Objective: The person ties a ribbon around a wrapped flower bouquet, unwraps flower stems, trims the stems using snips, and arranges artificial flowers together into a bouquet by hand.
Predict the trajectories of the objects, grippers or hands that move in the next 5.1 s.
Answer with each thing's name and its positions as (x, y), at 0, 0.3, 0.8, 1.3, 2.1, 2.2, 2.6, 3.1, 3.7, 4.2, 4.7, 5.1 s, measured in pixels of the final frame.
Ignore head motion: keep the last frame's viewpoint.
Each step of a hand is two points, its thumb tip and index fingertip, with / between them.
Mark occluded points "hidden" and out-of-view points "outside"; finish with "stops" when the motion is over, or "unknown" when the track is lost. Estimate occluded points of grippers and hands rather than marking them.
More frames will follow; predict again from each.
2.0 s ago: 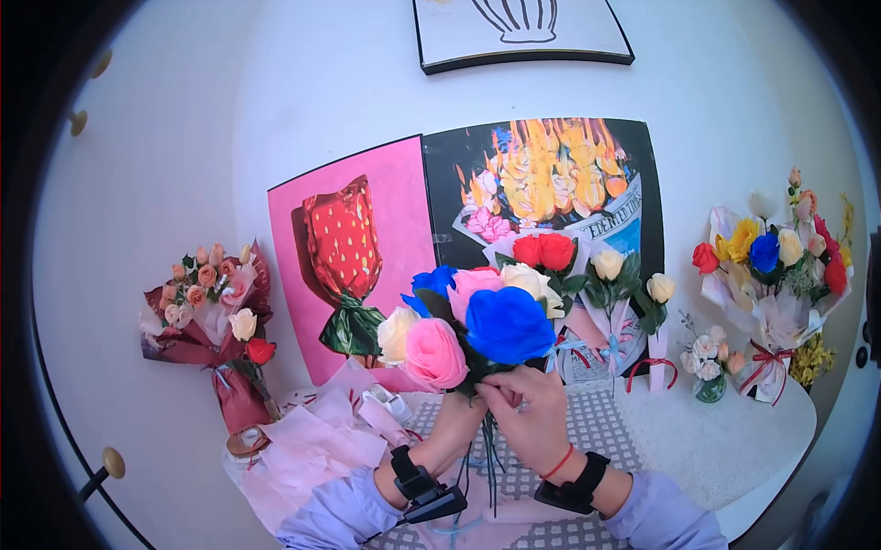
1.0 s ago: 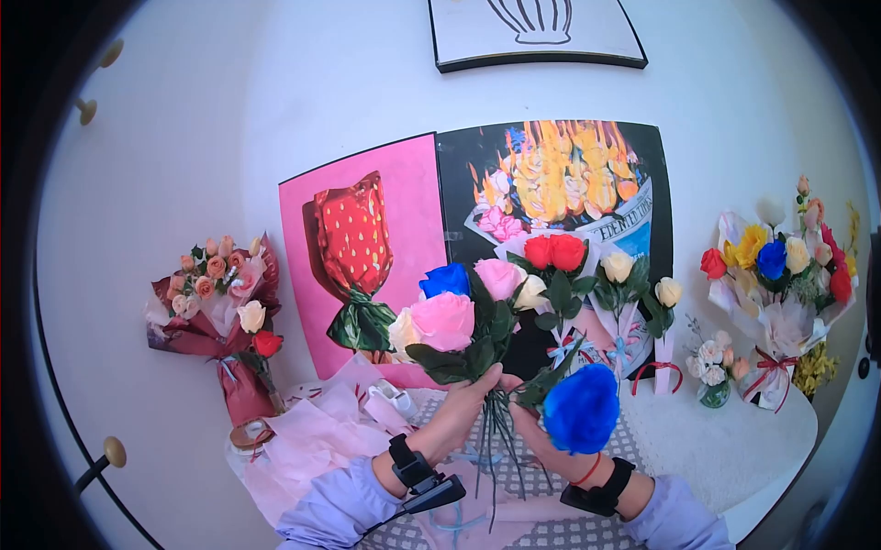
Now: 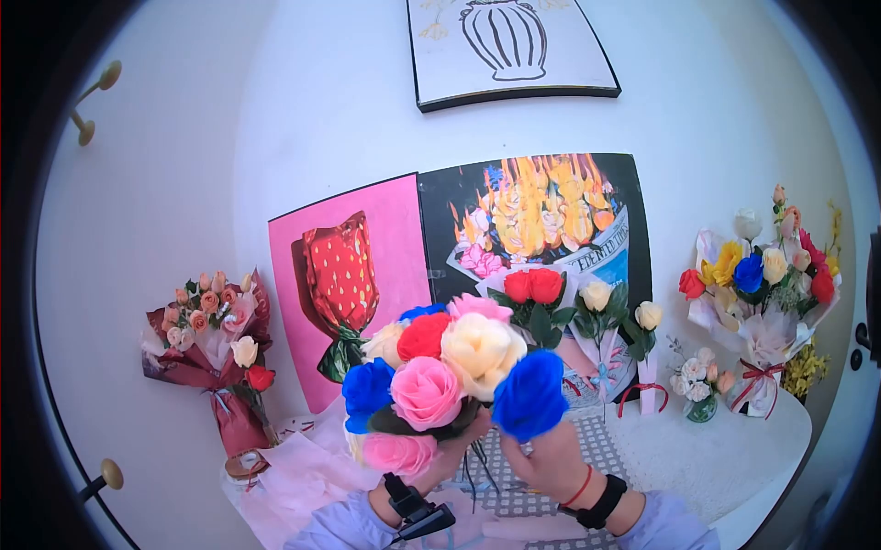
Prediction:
bunch of multicolored artificial roses: (438, 385) (433, 400) (443, 396) (441, 393) (480, 438) (478, 437) (474, 450) (478, 467) (474, 479) (474, 497) (480, 502) (492, 502)
blue artificial rose: (530, 396) (547, 446) (524, 413) (528, 407) (552, 497) (542, 499) (542, 498) (550, 529) hidden hidden hidden hidden
left hand: (484, 422)/(481, 417) (472, 435)/(472, 422) (472, 433)/(471, 421) (488, 430)/(484, 422) (497, 465)/(494, 453) (495, 463)/(492, 451) (506, 445)/(505, 431) (499, 456)/(500, 441) (495, 469)/(497, 454) unknown
right hand: (506, 437)/(511, 425) (512, 471)/(506, 453) (501, 448)/(500, 437) (500, 455)/(503, 444) (527, 477)/(566, 417) (528, 484)/(535, 448) (518, 504)/(526, 461) (527, 521)/(525, 424) (524, 514)/(522, 499) (504, 539)/(494, 471) (534, 507)/(538, 484) (534, 522)/(530, 444)

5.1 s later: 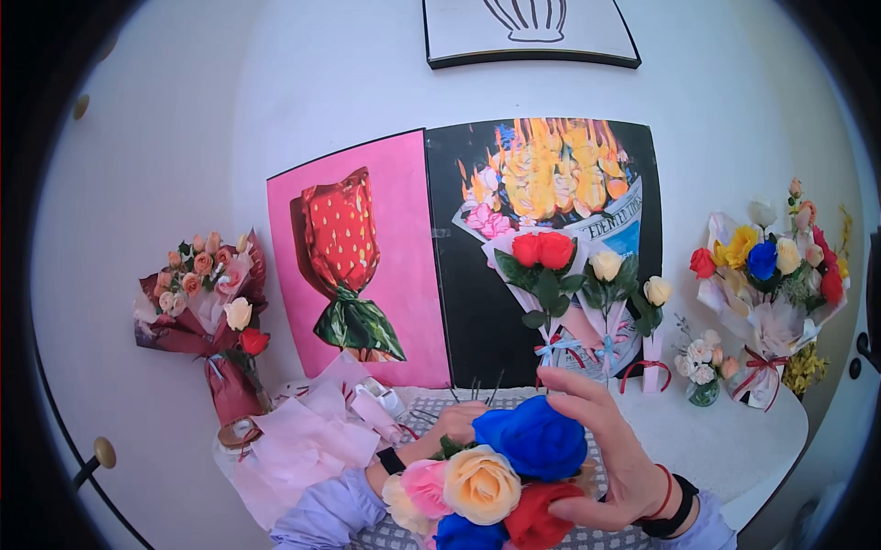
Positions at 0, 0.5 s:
left hand: (526, 438)/(534, 418) (497, 462)/(507, 441)
right hand: (549, 507)/(548, 419) (504, 505)/(483, 448)

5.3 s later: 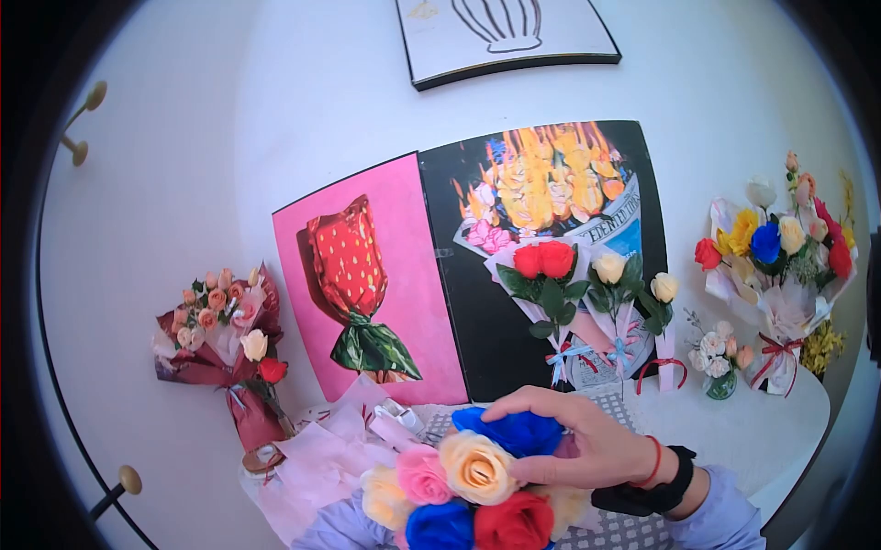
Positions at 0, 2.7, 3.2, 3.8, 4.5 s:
bunch of multicolored artificial roses: (475, 484) (490, 406) (507, 427) (503, 453) (458, 458)
right hand: (515, 470)/(495, 414) (487, 463)/(480, 420) (515, 448)/(509, 438) (507, 441)/(505, 429) (532, 439)/(507, 382)

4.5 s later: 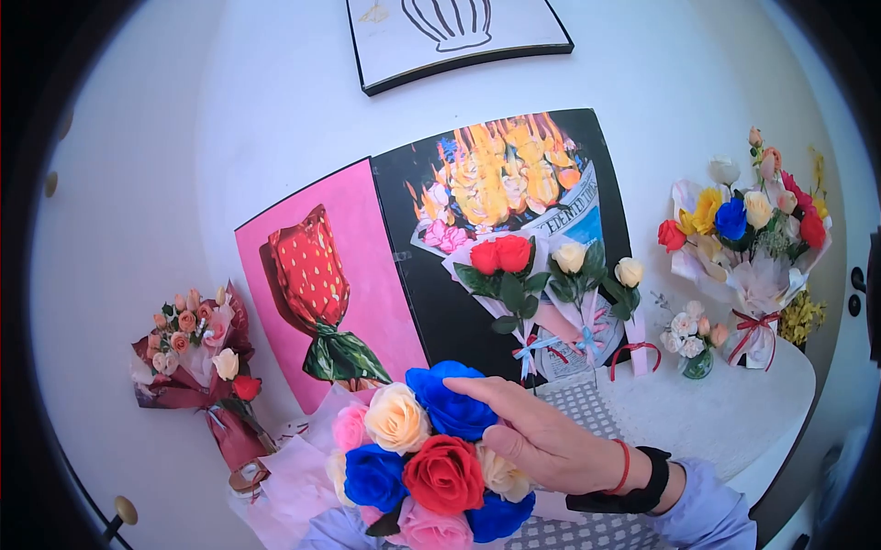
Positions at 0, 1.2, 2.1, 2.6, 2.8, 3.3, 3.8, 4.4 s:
bunch of multicolored artificial roses: (429, 461) (419, 459) (442, 425) (464, 407) (457, 412) (439, 407) (436, 405) (426, 399)
blue artificial rose: (500, 516) (473, 524) (519, 462) (553, 424) (551, 422) (522, 388) (530, 356) (506, 370)
left hand: (494, 443)/(493, 406) (477, 442)/(471, 410) (445, 464)/(429, 438) (442, 465)/(437, 473) (452, 470)/(448, 477) (462, 450)/(459, 456) (458, 439)/(456, 447) (459, 407)/(457, 419)
right hand: (485, 438)/(457, 383) (508, 409)/(491, 413) (470, 454)/(457, 446) (502, 458)/(494, 446) (496, 467)/(495, 449) (494, 475)/(499, 441) (455, 474)/(441, 419) (464, 515)/(457, 470)

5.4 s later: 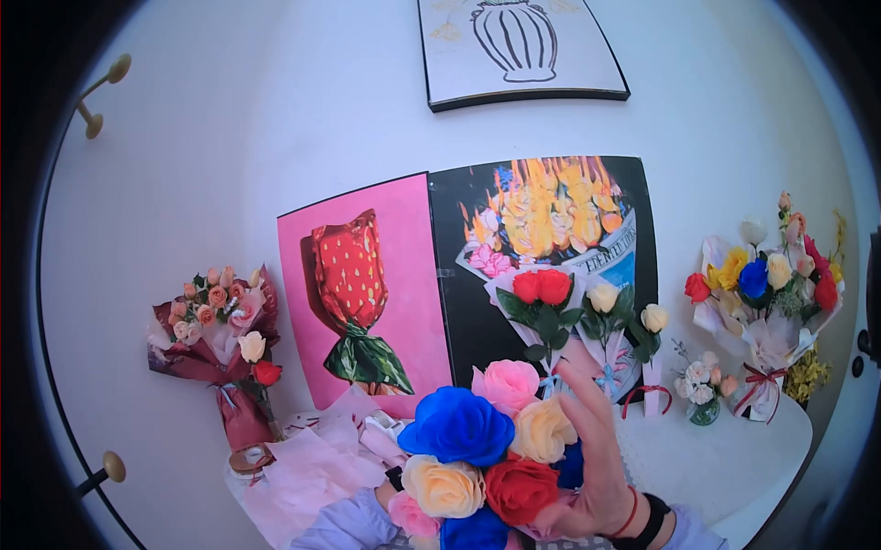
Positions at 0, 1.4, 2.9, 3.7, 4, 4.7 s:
bunch of multicolored artificial roses: (485, 461) (443, 364) (606, 422) (592, 461) (568, 473) (619, 468)
blue artificial rose: (569, 465) (503, 317) (643, 333) (584, 396) (559, 409) (635, 410)
left hand: (476, 417)/(474, 436) (498, 393)/(501, 392) (549, 462)/(551, 434) (545, 460)/(565, 400) (552, 473)/(574, 440) (570, 429)/(590, 387)
right hand: (535, 492)/(565, 403) (478, 445)/(485, 423) (609, 475)/(605, 463) (627, 453)/(631, 446) (629, 455)/(631, 444) (636, 443)/(646, 436)

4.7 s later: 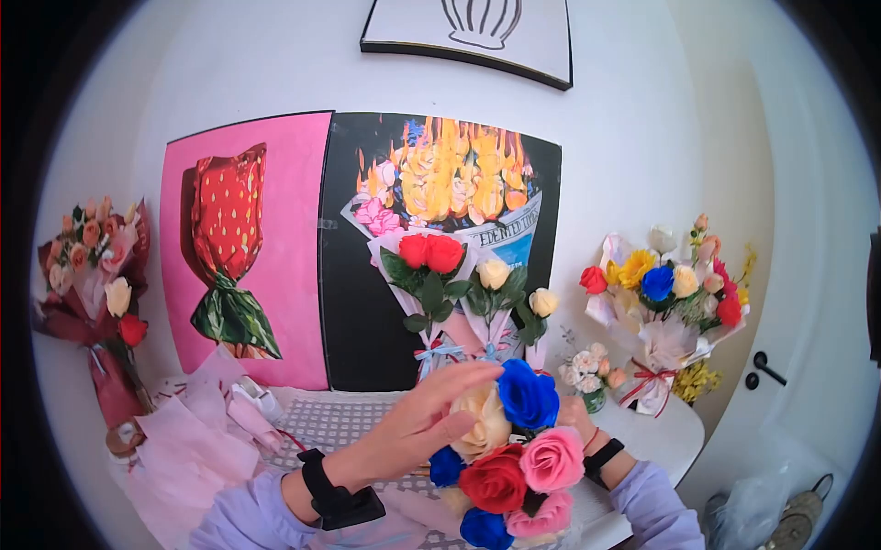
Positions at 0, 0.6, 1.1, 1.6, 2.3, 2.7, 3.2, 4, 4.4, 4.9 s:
bunch of multicolored artificial roses: (512, 454) (610, 401) (601, 392) (578, 402) (542, 435) (546, 359) (512, 333) (419, 343) (404, 341) (388, 337)
blue artificial rose: (527, 395) (629, 315) (616, 306) (584, 316) (547, 361) hidden hidden hidden hidden hidden
left hand: (479, 420)/(496, 371) (515, 442)/(534, 361) (505, 435)/(505, 419) (496, 464)/(489, 426) (489, 525)/(478, 472) (509, 447)/(514, 396) (486, 405)/(433, 330) (445, 408)/(449, 389) (455, 404)/(451, 385) (438, 378)/(434, 391)
right hand: (529, 429)/(539, 422) (571, 451)/(573, 437) (567, 439)/(568, 420) (548, 420)/(548, 398) (540, 446)/(539, 421) (515, 418)/(514, 405) (494, 396)/(500, 413) (421, 414)/(421, 421) (408, 422)/(409, 396) (417, 453)/(418, 437)

